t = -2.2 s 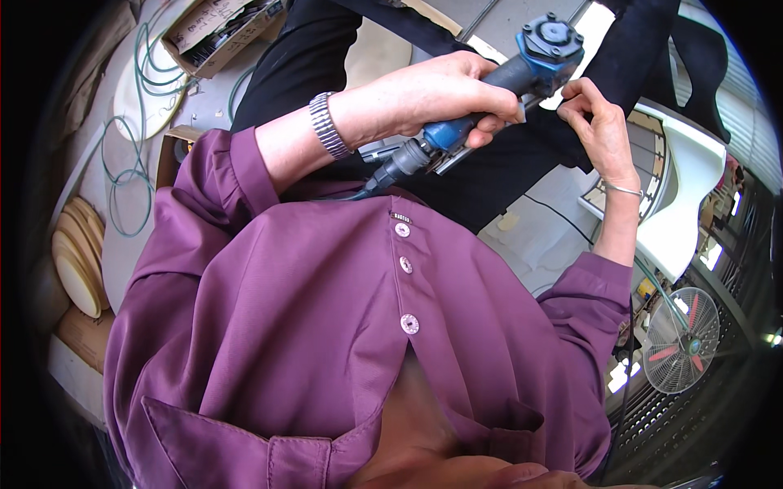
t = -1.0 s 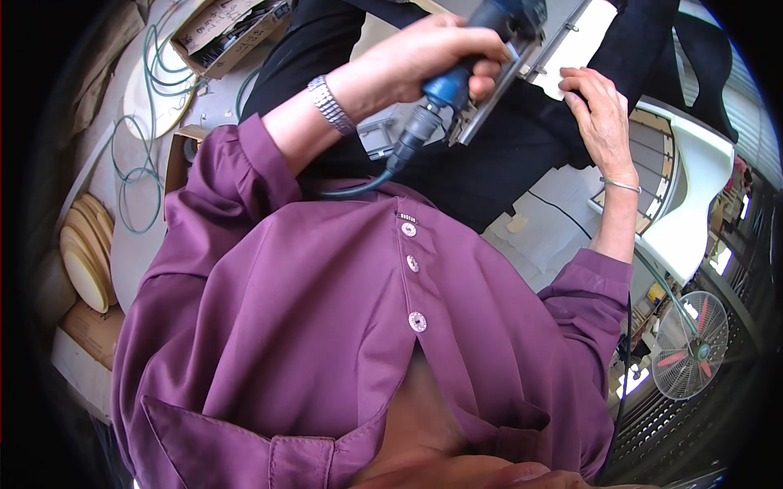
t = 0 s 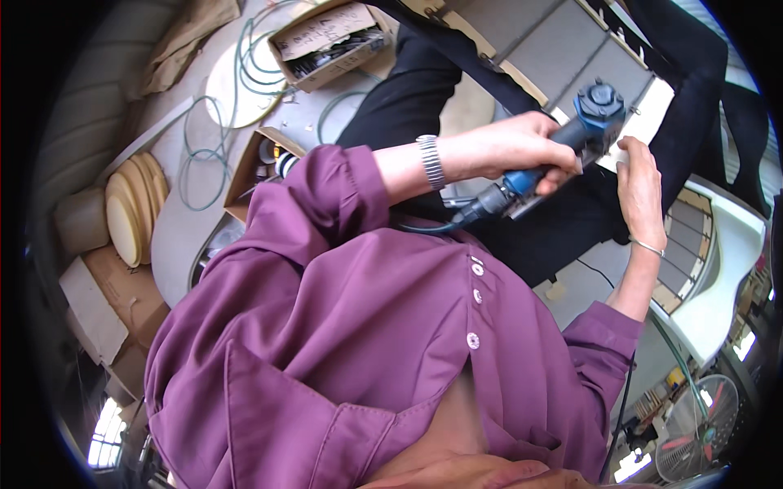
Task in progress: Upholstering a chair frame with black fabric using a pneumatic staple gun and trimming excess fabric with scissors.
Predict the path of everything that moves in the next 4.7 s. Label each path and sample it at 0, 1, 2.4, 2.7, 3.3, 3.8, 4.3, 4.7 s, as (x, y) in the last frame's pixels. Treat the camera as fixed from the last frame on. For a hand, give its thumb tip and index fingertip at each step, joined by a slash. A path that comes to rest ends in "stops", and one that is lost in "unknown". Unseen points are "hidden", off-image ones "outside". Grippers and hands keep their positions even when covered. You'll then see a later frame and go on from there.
blue pneumatic staple gun: (573, 134) (329, 32) (373, 47) (366, 58) (360, 76) (381, 47) (416, 52) (326, 21)
black fabric cover: (679, 141) (475, 66) (526, 128) (536, 127) (551, 145) (536, 143) stops
left hand: (579, 167)/(563, 170) (345, 59)/(370, 47) (392, 95)/(377, 99) (381, 108)/(380, 88) (370, 143)/(364, 132) (387, 88)/(373, 93) (409, 94)/(390, 93) (341, 58)/(334, 59)
right hand: (621, 163)/(622, 143) (481, 52)/(496, 51) (420, 16)/(425, 11) (425, 24)/(432, 22) (419, 52)/(421, 47) (403, 47)/(411, 43) (403, 44)/(402, 35) (395, 45)/(396, 34)

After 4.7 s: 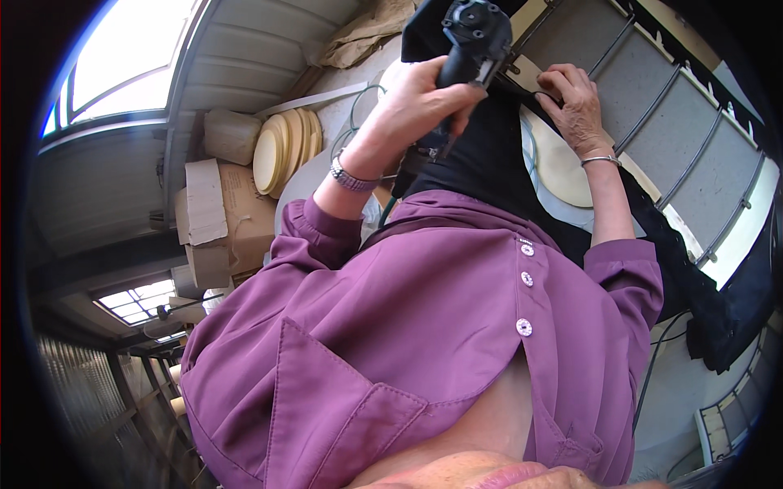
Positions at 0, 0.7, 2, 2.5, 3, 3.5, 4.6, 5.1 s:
blue pneumatic staple gun: (467, 59) (545, 84) (423, 115) (546, 140) (586, 125) (532, 142) stops
black fabric cover: (642, 220) (648, 221) (530, 102) (592, 178) (592, 178) (459, 30) (471, 20) (458, 26)
left hand: (480, 92)/(477, 91) (529, 120)/(513, 113) (426, 158)/(428, 153) (509, 161)/(523, 128) (536, 162)/(529, 152) (447, 44)/(428, 49) (455, 40)/(457, 45) (427, 44)/(423, 29)
right hand: (544, 93)/(545, 82) (549, 80)/(546, 66) (525, 62)/(532, 58) (565, 30)/(565, 29) (454, 70)/(479, 46) (487, 59)/(486, 46) (471, 74)/(462, 45) (463, 51)/(459, 38)

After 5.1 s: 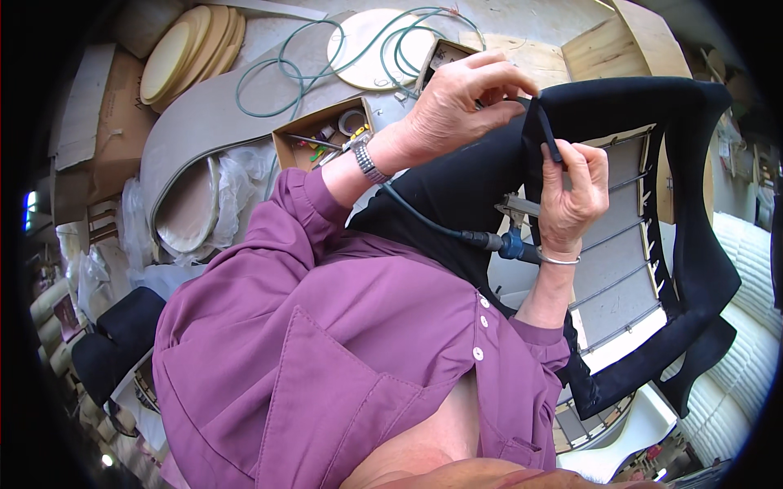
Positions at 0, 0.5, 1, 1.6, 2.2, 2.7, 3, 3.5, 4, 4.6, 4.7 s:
blue pneumatic staple gun: (519, 242) (519, 242) (519, 242) (519, 242) (519, 242) (539, 221) (549, 255) (557, 161) (560, 155) (435, 92) (436, 96)
black fabric cover: (553, 116) (550, 120) (546, 119) (567, 108) (571, 103) (550, 115) (548, 112) (566, 91) (566, 90) (562, 121) (560, 119)
left hand: (520, 112)/(536, 99) (527, 107)/(534, 102) (528, 101)/(528, 90) (555, 123)/(545, 86) (557, 113)/(541, 76) (522, 259)/(539, 241) (519, 268)/(538, 253) (526, 196)/(536, 148) (531, 189)/(519, 153) (449, 139)/(430, 136) (445, 142)/(427, 144)
right hand: (542, 150)/(554, 141) (526, 156)/(534, 143) (543, 143)/(549, 136) (567, 126)/(559, 125) (558, 117)/(559, 120) (560, 104)/(575, 104) (560, 97)/(580, 106) (560, 99)/(577, 101) (561, 99)/(579, 103) (535, 135)/(568, 122) (543, 132)/(572, 122)

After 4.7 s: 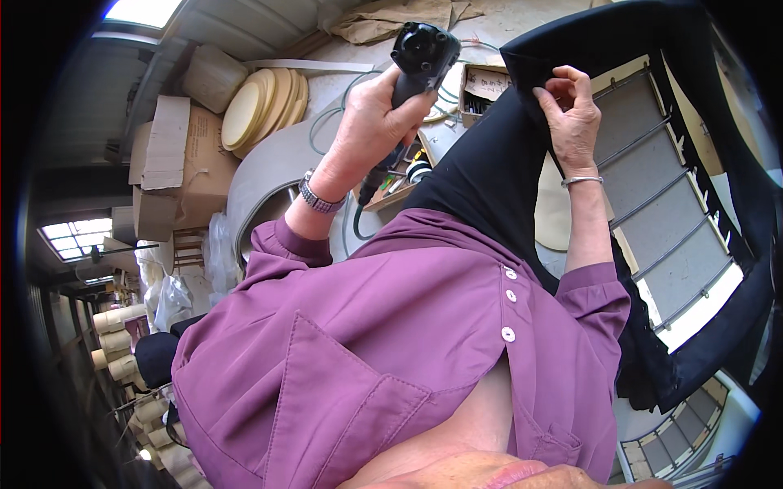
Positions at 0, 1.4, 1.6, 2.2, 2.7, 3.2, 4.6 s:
blue pneumatic staple gun: (418, 71) (550, 108) (552, 103) (513, 141) (548, 119) (546, 113) (505, 96)
black fabric cover: (532, 67) (548, 47) (549, 46) (548, 70) (555, 62) (566, 58) (579, 144)
left hand: (431, 96)/(423, 103) (531, 136)/(528, 96) (533, 132)/(526, 96) (491, 180)/(497, 129) (525, 150)/(530, 108) (529, 141)/(523, 106) (517, 134)/(498, 126)
right hand: (534, 89)/(552, 72) (549, 60)/(553, 60) (551, 61)/(555, 60) (541, 94)/(550, 91) (565, 80)/(566, 80) (570, 84)/(570, 83) (572, 126)/(576, 121)

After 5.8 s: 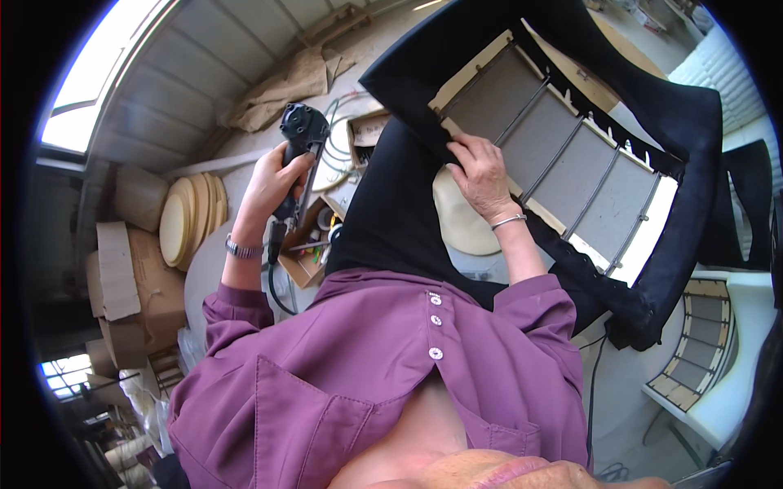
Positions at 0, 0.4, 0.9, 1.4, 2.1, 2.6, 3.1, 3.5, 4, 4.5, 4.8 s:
blue pneumatic staple gun: (300, 147) (328, 207) (349, 205) (349, 196) (351, 160) (455, 151) (469, 148) (472, 145) (458, 147) (479, 164) (484, 165)
black fabric cover: (538, 232) (538, 232) (538, 232) (475, 175) (479, 180) (491, 191) (496, 193) stops
left hand: (317, 157)/(312, 164) (335, 219)/(330, 214) (357, 215)/(357, 209) (346, 213)/(342, 207) (352, 182)/(357, 180) (458, 180)/(446, 180) (466, 185)/(452, 177) (465, 177)/(450, 170) (467, 175)/(453, 174) (476, 191)/(468, 184) (476, 192)/(469, 183)
right hand: (457, 163)/(456, 143) (470, 178)/(471, 146) (478, 247)/(474, 237) (480, 177)/(485, 170) (475, 155)/(478, 152) (476, 149)/(479, 144) (476, 139)/(475, 135) (500, 130)/(500, 124) (493, 166)/(497, 160) (498, 160)/(504, 160) (500, 160)/(504, 156)

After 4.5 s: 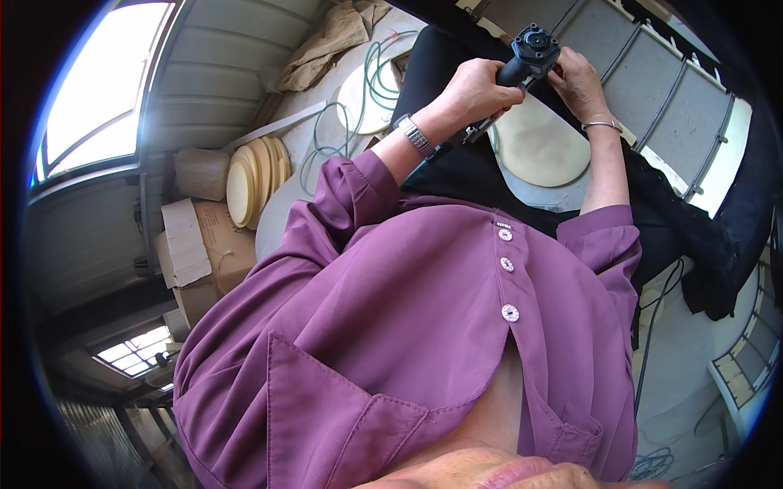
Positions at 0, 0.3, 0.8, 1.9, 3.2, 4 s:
blue pneumatic staple gun: (520, 67) (526, 68) (523, 65) (364, 85) (423, 87) hidden
wooden chair frame with metal rods: (642, 92) (642, 92) (642, 92) (642, 92) (642, 92) (626, 54)
black fabric cover: (557, 104) (557, 105) (558, 104) (608, 141) (608, 141) (583, 104)
left hand: (522, 97)/(514, 92) (523, 98)/(515, 91) (522, 96)/(514, 90) (369, 111)/(367, 106) (425, 99)/(422, 96) outside
right hand: (549, 69)/(555, 68) (551, 70)/(554, 65) (551, 70)/(555, 65) (541, 149)/(544, 113) unknown

